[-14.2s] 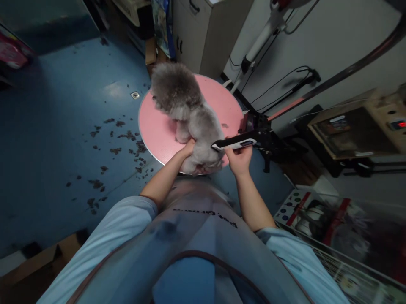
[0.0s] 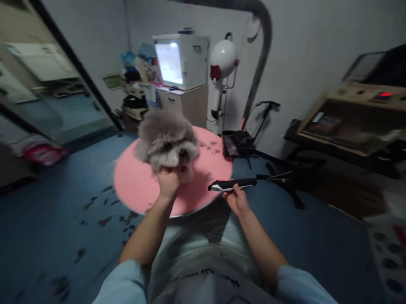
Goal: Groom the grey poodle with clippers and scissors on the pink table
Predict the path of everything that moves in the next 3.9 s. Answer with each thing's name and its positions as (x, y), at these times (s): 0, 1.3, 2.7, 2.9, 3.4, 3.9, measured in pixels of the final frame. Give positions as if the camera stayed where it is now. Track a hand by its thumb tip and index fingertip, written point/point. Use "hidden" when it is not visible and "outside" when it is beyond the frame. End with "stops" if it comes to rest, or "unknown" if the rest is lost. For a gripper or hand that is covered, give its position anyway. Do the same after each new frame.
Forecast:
black and white hair clippers: (232, 185) (185, 146) (191, 146) (191, 157) (197, 154) hidden
grey poodle: (170, 148) (156, 145) (148, 148) (151, 145) (153, 146) (156, 150)
left hand: (182, 159)/(184, 163) (175, 108)/(165, 116) (163, 104)/(149, 116) (164, 105)/(150, 117) (175, 104)/(158, 114) (184, 101)/(164, 107)
right hand: (232, 183)/(229, 183) (169, 151)/(176, 140) (177, 157)/(176, 141) (180, 165)/(180, 151) (173, 161)/(181, 145) unknown

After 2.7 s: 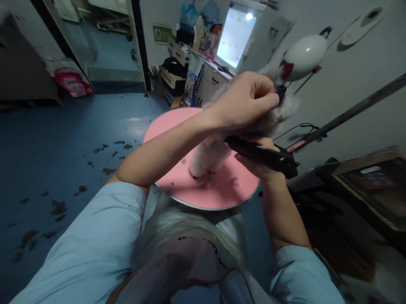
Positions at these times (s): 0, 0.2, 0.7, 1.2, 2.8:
black and white hair clippers: (257, 152) (246, 161) (268, 166) hidden (222, 171)
grey poodle: (222, 137) (227, 135) (227, 136) (225, 142) (236, 136)
left hand: (273, 94)/(257, 105) (274, 96)/(258, 107) (287, 102)/(273, 107) (307, 103)/(294, 105) (258, 100)/(245, 121)
right hand: (233, 155)/(241, 138) (229, 163)/(235, 149) (232, 160)/(248, 145) unknown

